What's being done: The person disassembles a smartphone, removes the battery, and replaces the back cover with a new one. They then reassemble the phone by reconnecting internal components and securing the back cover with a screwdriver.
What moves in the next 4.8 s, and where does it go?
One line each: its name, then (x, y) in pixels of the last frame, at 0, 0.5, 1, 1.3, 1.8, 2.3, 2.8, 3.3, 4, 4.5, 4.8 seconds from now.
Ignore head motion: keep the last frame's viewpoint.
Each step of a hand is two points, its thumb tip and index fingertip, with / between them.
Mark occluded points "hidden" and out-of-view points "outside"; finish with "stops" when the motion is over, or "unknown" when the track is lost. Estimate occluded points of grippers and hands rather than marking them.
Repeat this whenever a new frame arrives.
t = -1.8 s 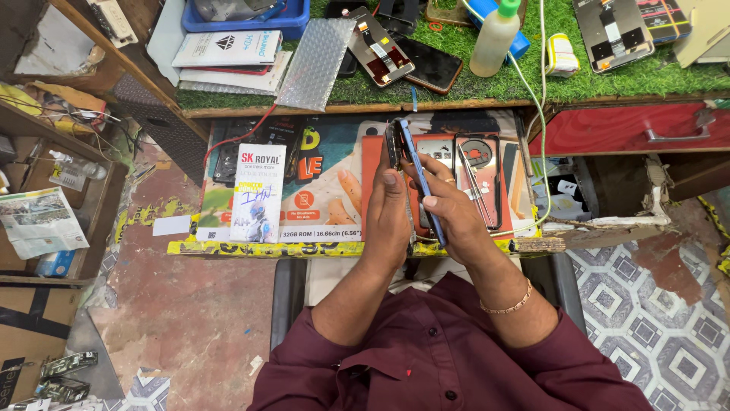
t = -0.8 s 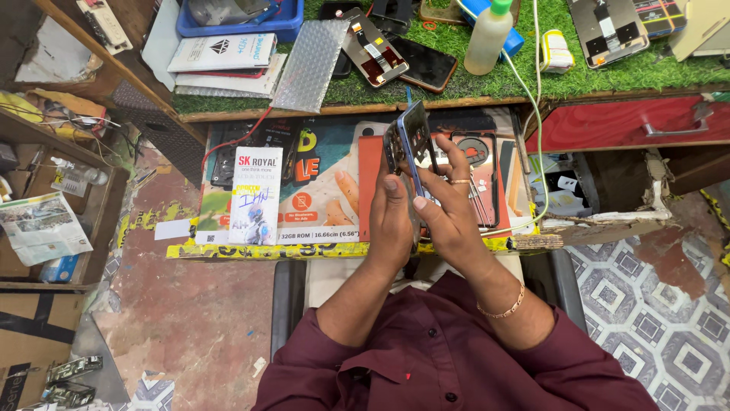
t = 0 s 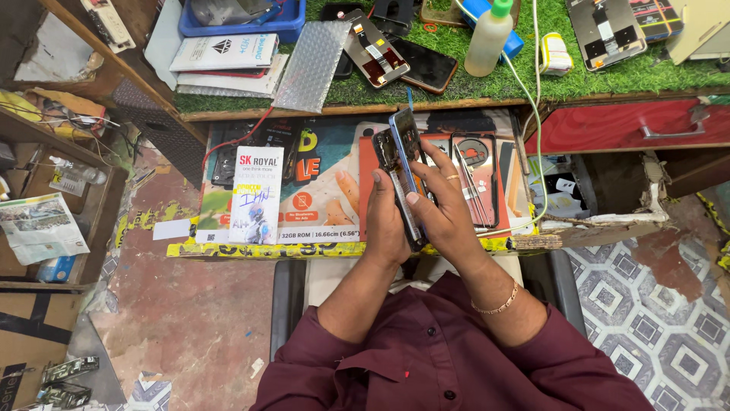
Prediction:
opened smartphone with exposed battery: (395, 180) (395, 180) (395, 181) (394, 182) (378, 175) (377, 172) (377, 175) (387, 178) (392, 177) (417, 200) (430, 218)
blue phone frame housing: (412, 166) (403, 171) (395, 181) (394, 182) (378, 175) (377, 172) (377, 175) (387, 178) (392, 177) (417, 200) (430, 218)
left hand: (372, 173)/(402, 146) (375, 171)/(408, 148) (355, 167)/(376, 135) (377, 161)/(392, 138) (335, 162)/(384, 142) (335, 161)/(378, 146) (350, 155)/(391, 145) (354, 154)/(407, 151) (354, 160)/(411, 156) (389, 168)/(443, 172) (415, 179)/(439, 180)
right hand: (411, 198)/(408, 166) (404, 202)/(403, 166) (386, 220)/(410, 164) (402, 202)/(410, 164) (392, 244)/(397, 208) (390, 241)/(396, 211) (394, 237)/(390, 218) (411, 222)/(407, 214) (408, 227)/(400, 221) (460, 156)/(445, 147) (459, 156)/(455, 175)

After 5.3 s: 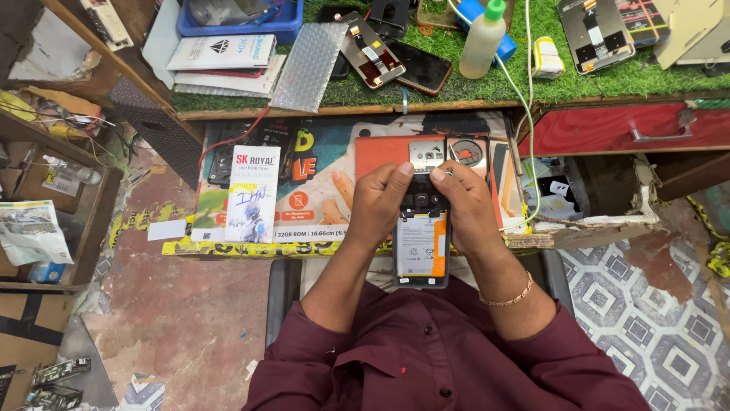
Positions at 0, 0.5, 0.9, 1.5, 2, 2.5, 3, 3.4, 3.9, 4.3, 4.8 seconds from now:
opened smartphone with exposed battery: (422, 228) (412, 230) (407, 219) (426, 196) (411, 180) (414, 172) (419, 152) (418, 149) (423, 200) (429, 193) (436, 196)
blue phone frame housing: (422, 228) (412, 230) (407, 219) (426, 196) (411, 180) (414, 172) (419, 152) (418, 149) (425, 204) (429, 190) (436, 192)
left hand: (408, 169)/(410, 192) (406, 170)/(404, 192) (392, 159)/(388, 189) (403, 184)/(419, 196) (388, 172)/(405, 183) (392, 171)/(402, 188) (388, 170)/(406, 186) (394, 170)/(399, 187) (385, 167)/(407, 208) (419, 209)/(421, 185) (403, 207)/(404, 190)
right hand: (440, 175)/(435, 189) (442, 179)/(443, 190) (432, 196)/(432, 204) (461, 168)/(456, 179) (444, 186)/(437, 193) (450, 187)/(439, 194) (445, 179)/(440, 192) (446, 190)/(438, 200) (443, 189)/(450, 174) (451, 194)/(461, 171) (463, 199)/(494, 149)

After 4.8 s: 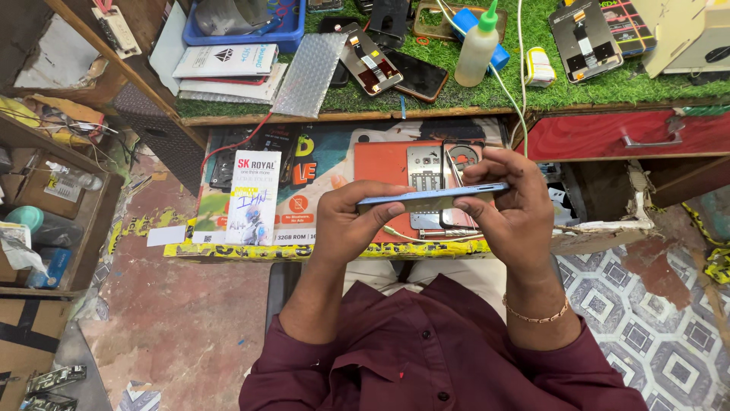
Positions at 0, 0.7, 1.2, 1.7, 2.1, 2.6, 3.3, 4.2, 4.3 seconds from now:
opened smartphone with exposed battery: (432, 198) (421, 204) (434, 193) (417, 191) (425, 192) (435, 190) (433, 193) (428, 195) (429, 196)
blue phone frame housing: (432, 193) (421, 206) (434, 184) (417, 190) (424, 185) (435, 187) (433, 191) (428, 196) (429, 197)
left hand: (400, 208)/(401, 192) (400, 219)/(399, 200) (397, 211)/(395, 174) (413, 205)/(414, 177) (413, 202)/(411, 178) (420, 205)/(414, 174) (414, 205)/(410, 186) (412, 205)/(410, 195) (412, 205)/(410, 195)
right hand: (458, 200)/(487, 152) (460, 204)/(472, 193) (477, 191)/(488, 173) (430, 196)/(437, 173) (445, 192)/(448, 176) (448, 189)/(455, 173) (435, 196)/(443, 179) (427, 200)/(439, 188) (428, 200)/(439, 188)

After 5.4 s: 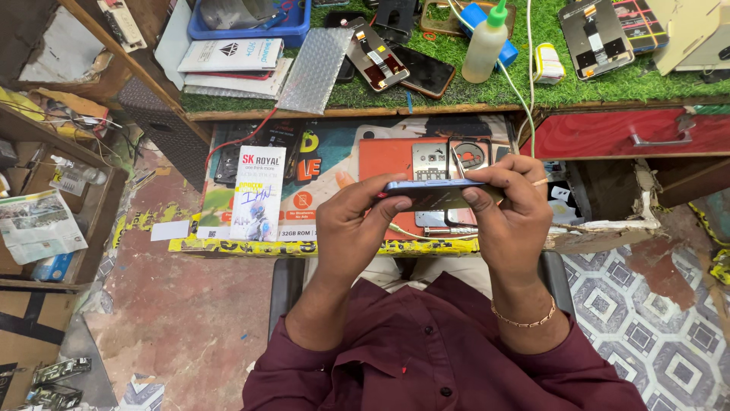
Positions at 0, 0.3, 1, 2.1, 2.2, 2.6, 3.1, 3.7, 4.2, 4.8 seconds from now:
opened smartphone with exposed battery: (437, 193) (438, 190) (421, 158) (390, 193) (392, 194) (403, 204) (403, 205) stops
blue phone frame housing: (437, 185) (438, 179) (421, 158) (390, 193) (392, 194) (403, 204) (403, 205) stops
silver precision screwdriver: hidden hidden hidden (474, 178) (474, 178) (472, 194) (473, 200) (508, 140) (447, 141) (449, 145)
left hand: (407, 202)/(401, 176) (415, 206)/(402, 170) (379, 149)/(375, 121) (365, 178)/(398, 165) (369, 176)/(409, 169) (389, 182)/(419, 183) (388, 182)/(416, 184) (375, 181)/(409, 176) (377, 185)/(408, 183) (379, 185)/(411, 187)
right hand: (460, 190)/(472, 176) (471, 183)/(475, 176) (453, 182)/(456, 163) (466, 228)/(465, 218) (476, 201)/(477, 192) (461, 222)/(475, 195) (467, 224)/(473, 198) (482, 161)/(539, 127) (435, 158)/(467, 119) (436, 159)/(469, 122)

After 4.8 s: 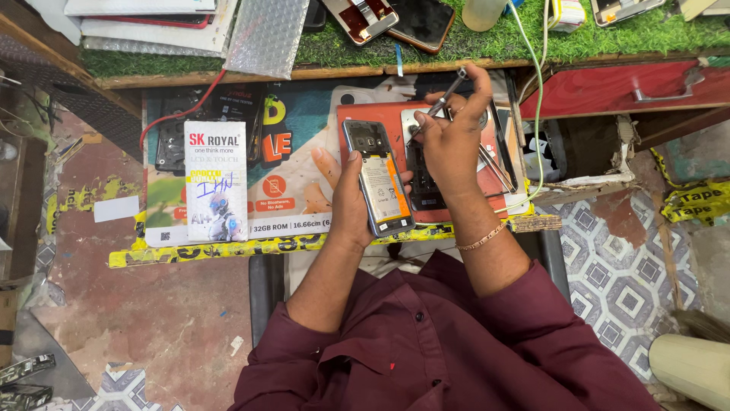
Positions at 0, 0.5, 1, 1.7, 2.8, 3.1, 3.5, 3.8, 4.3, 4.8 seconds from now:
silver precision screwdriver: (441, 102) (446, 105) (448, 115) (452, 115) (443, 125) (435, 130) (448, 123) (449, 124) (428, 134) (424, 140)
right hand: (422, 116)/(466, 69) (428, 118)/(476, 69) (436, 119)/(480, 85) (435, 121)/(485, 88) (422, 137)/(472, 98) (417, 142)/(461, 107) (431, 131)/(486, 95) (430, 131)/(487, 98) (417, 145)/(448, 114) (420, 148)/(451, 129)

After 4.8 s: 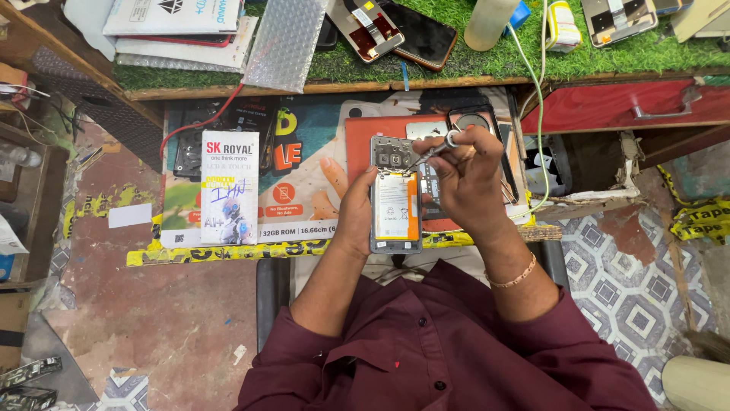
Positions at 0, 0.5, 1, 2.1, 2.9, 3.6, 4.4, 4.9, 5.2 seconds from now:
opened smartphone with exposed battery: (396, 194) (395, 195) (399, 198) (396, 195) (401, 193) (412, 203) stops
blue phone frame housing: (396, 194) (395, 195) (399, 198) (396, 195) (401, 193) (412, 203) stops
silver precision screwdriver: (431, 152) (444, 152) (457, 149) (478, 141) (480, 150) (471, 157) (468, 141) stops
left hand: (373, 168)/(411, 171) (374, 165)/(413, 169) (377, 168)/(414, 171) (375, 164)/(415, 169) (384, 169)/(392, 149) (420, 199)/(426, 195) (429, 209)/(430, 205) stops
right hand: (428, 160)/(456, 143) (436, 159)/(473, 140) (436, 158)/(480, 134) (450, 160)/(504, 127) (459, 164)/(515, 128) (456, 170)/(511, 130) (451, 153)/(505, 110) (453, 152)/(507, 112) (452, 152)/(508, 115)

